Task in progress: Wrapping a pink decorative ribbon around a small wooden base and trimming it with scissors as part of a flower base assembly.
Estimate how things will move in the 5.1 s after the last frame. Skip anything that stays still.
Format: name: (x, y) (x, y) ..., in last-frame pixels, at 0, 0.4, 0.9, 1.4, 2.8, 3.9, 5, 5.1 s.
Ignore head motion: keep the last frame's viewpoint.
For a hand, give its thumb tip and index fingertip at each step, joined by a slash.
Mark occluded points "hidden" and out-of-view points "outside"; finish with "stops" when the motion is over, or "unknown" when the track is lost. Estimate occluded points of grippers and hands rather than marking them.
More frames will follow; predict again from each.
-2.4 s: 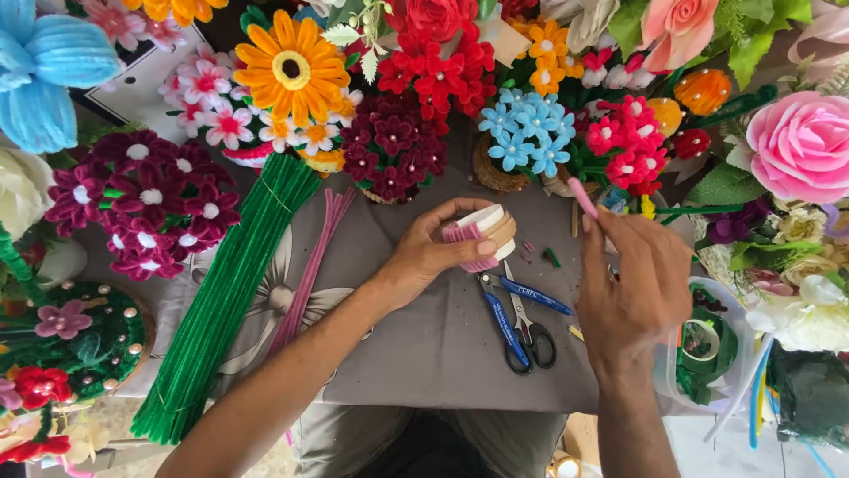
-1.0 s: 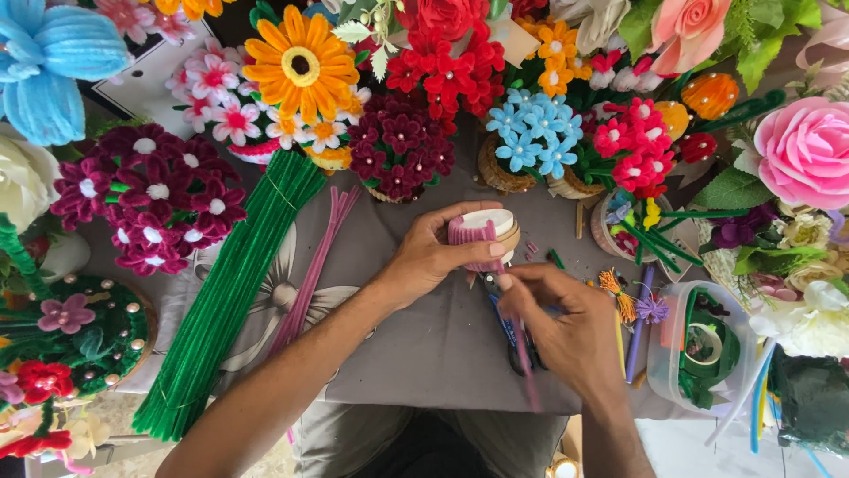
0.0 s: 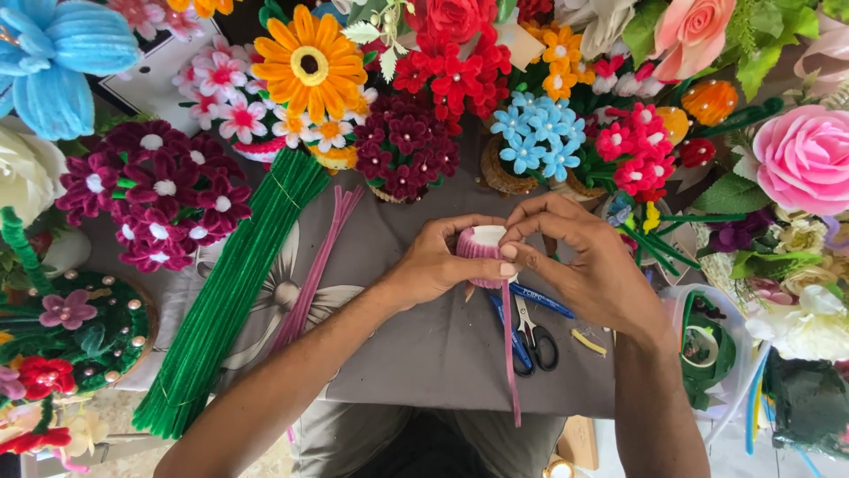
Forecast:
small white round base with tan band and pink strips: (486, 254) (486, 257) (482, 231) (485, 232) (487, 245) (485, 236) stops
pink pipe cleaner: (509, 339) (507, 342) (519, 317) (533, 327) (589, 273) (591, 255) (591, 266) (591, 266)
blue-handled cutting pliers: (517, 308) (517, 308) (517, 308) (517, 308) (517, 308) (538, 306) (515, 310) (508, 311)
left hand: (510, 269)/(512, 233) (510, 276)/(512, 236) (494, 238)/(499, 206) (495, 230)/(497, 202) (502, 265)/(504, 220) (499, 256)/(498, 211) (496, 249)/(492, 206) (500, 251)/(494, 205)
right hand: (509, 253)/(497, 244) (508, 258)/(499, 251) (497, 270)/(501, 267) (504, 258)/(502, 263) (496, 345)/(539, 285) (539, 318)/(515, 317) (499, 334)/(532, 288) (495, 331)/(536, 284)

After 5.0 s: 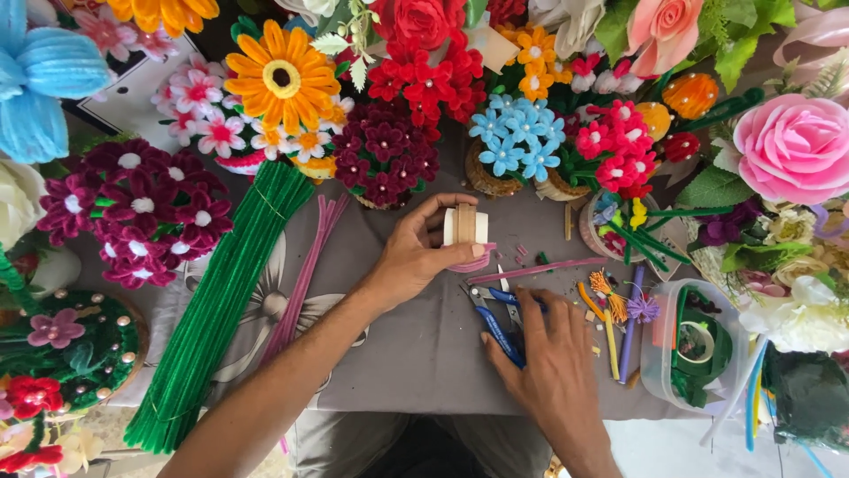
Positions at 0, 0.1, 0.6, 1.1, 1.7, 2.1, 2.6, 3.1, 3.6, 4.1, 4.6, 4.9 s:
pink pipe cleaner: (547, 267) (547, 267) (547, 267) (547, 267) (507, 273) (512, 237) (489, 262) (483, 310) (472, 314) (469, 315) (467, 319) (454, 313)
left hand: (480, 251)/(475, 208) (483, 253)/(477, 207) (486, 257)/(481, 210) (495, 273)/(489, 211) (482, 252)/(478, 198) (482, 245)/(480, 205) (485, 250)/(483, 204) (482, 248)/(480, 207) (479, 252)/(481, 213) (478, 252)/(480, 218) (468, 252)/(480, 228) (476, 252)/(481, 229)
right hand: (489, 336)/(520, 289) (485, 333)/(524, 285) (500, 267)/(504, 255) (504, 261)/(498, 261) (506, 277)/(500, 260) (523, 247)/(522, 243) (493, 253)/(494, 249) (483, 265)/(477, 268) (473, 271)/(467, 273) (471, 272)/(469, 272) (471, 274)/(468, 283) (482, 256)/(480, 242)

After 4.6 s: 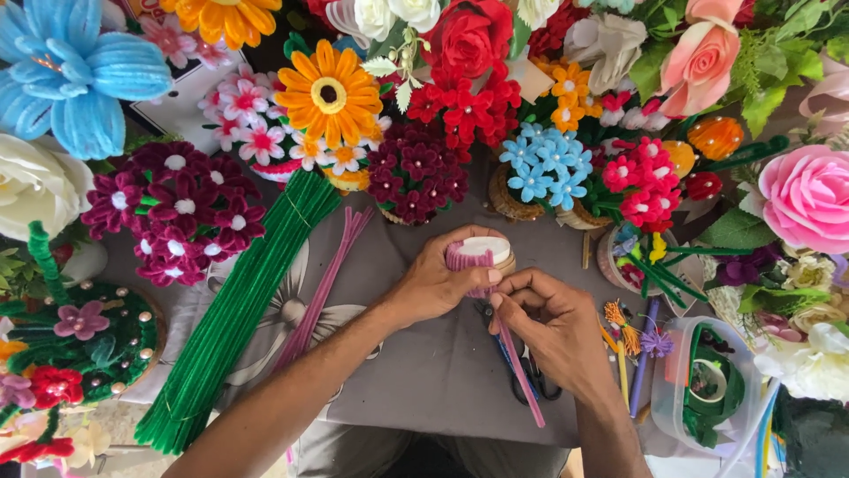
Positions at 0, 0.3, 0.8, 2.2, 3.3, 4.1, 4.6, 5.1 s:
small white round base with tan band and pink strips: (480, 262) (479, 264) (479, 268) (476, 254) (494, 288) (484, 254) stops
pink pipe cleaner: (509, 345) (490, 337) (484, 334) (494, 328) (533, 314) (571, 268) (577, 269) (580, 261)
blue-handled cutting pliers: (505, 343) (505, 343) (505, 343) (505, 343) (505, 343) (530, 334) (534, 326) (535, 322)
left hand: (491, 274)/(503, 250) (498, 274)/(504, 251) (500, 283)/(508, 258) (492, 266)/(498, 241) (508, 299)/(520, 262) (495, 267)/(500, 233) stops
right hand: (494, 296)/(491, 305) (510, 280)/(508, 266) (502, 276)/(496, 256) (517, 280)/(523, 264) (520, 302)/(513, 313) (521, 357)/(544, 304) (545, 335)/(521, 326) (548, 329)/(521, 333)

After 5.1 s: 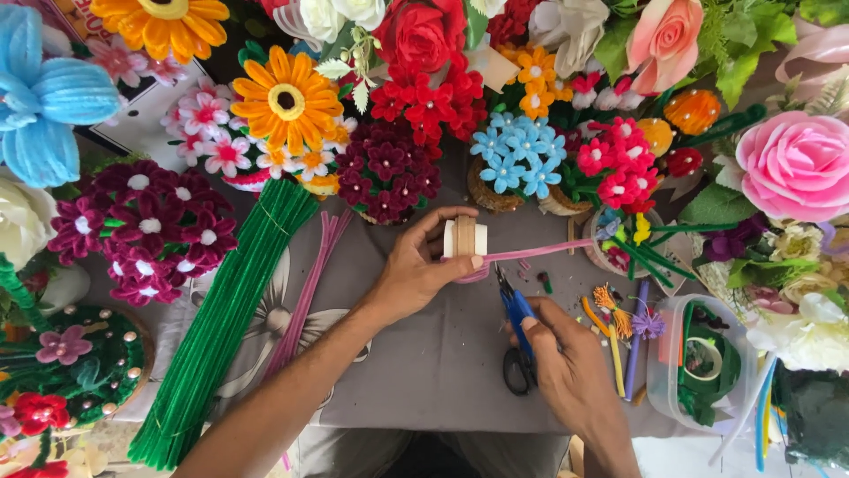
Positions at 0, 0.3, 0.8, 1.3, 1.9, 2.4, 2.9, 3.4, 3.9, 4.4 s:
pink pipe cleaner: (537, 251) (539, 251) (538, 258) (538, 258) (538, 258) (538, 258) (521, 261) (504, 264) (488, 267) (477, 290)
blue-handled cutting pliers: (517, 312) (515, 307) (513, 305) (525, 318) (499, 327) stops
left hand: (476, 263)/(476, 220) (478, 264)/(477, 221) (483, 267)/(478, 222) (478, 261)/(473, 215) (480, 257)/(472, 211) (479, 254)/(466, 205) (487, 264)/(477, 205) (485, 257)/(481, 213) (490, 261)/(477, 211) (480, 254)/(473, 206)
right hand: (531, 318)/(507, 324) (528, 312)/(507, 318) (528, 309)/(511, 335) (521, 328)/(535, 296) (505, 278)/(510, 265) (490, 253)/(484, 248) (497, 254)/(489, 259) (520, 255)/(517, 248) (492, 260)/(496, 257) (476, 270)/(478, 264)

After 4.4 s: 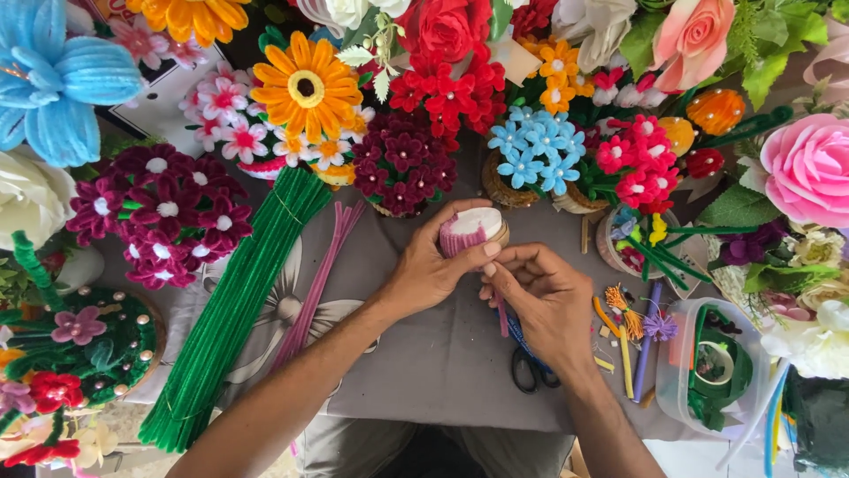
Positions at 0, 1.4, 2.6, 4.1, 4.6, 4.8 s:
small white round base with tan band and pink strips: (474, 235) (476, 253) (469, 235) stops
pink pipe cleaner: (496, 285) (490, 307) (490, 265) (519, 256) stops
blue-handled cutting pliers: (519, 333) (519, 333) (519, 333) (519, 333) (542, 310) (519, 309)
left hand: (494, 250)/(488, 202) (493, 276)/(498, 228) (494, 235)/(487, 201) (481, 249)/(483, 216) stops
right hand: (489, 266)/(492, 260) (501, 257)/(496, 245) (491, 274)/(494, 270) (511, 347)/(530, 288) (541, 327)/(530, 292) (526, 317)/(510, 327)

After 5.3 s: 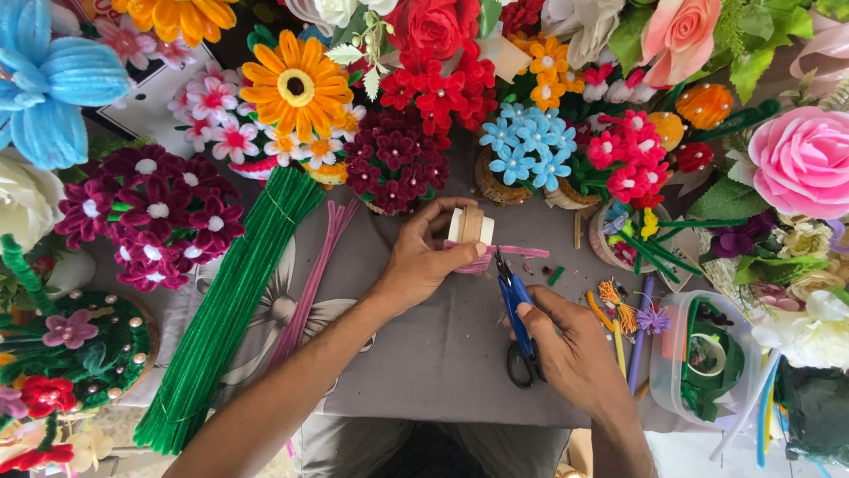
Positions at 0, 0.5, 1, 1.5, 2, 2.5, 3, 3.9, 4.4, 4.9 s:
small white round base with tan band and pink strips: (468, 238) (474, 239) (468, 236) (472, 238) (472, 237) (480, 237) (476, 244) (472, 240) (470, 244) (475, 255)
pink pipe cleaner: (517, 251) (521, 259) (526, 256) (526, 256) hidden hidden hidden (493, 263) (486, 263) (489, 273)
blue-handled cutting pliers: (516, 301) (517, 305) (531, 301) (514, 321) stops
left hand: (482, 249)/(475, 211) (487, 254)/(481, 213) (479, 245)/(474, 208) (484, 248)/(482, 212) (491, 257)/(479, 206) (502, 267)/(493, 205) (495, 259)/(487, 206) (498, 256)/(491, 211) (498, 260)/(492, 216) (500, 276)/(499, 234)
right hand: (525, 304)/(510, 331) (523, 300)/(506, 332) (515, 315)/(550, 274) (509, 279)/(515, 263) (499, 259)/(499, 255) (506, 255)/(498, 256) (497, 258)/(506, 243) (505, 275)/(502, 261) (494, 278)/(492, 270) (504, 258)/(494, 246)

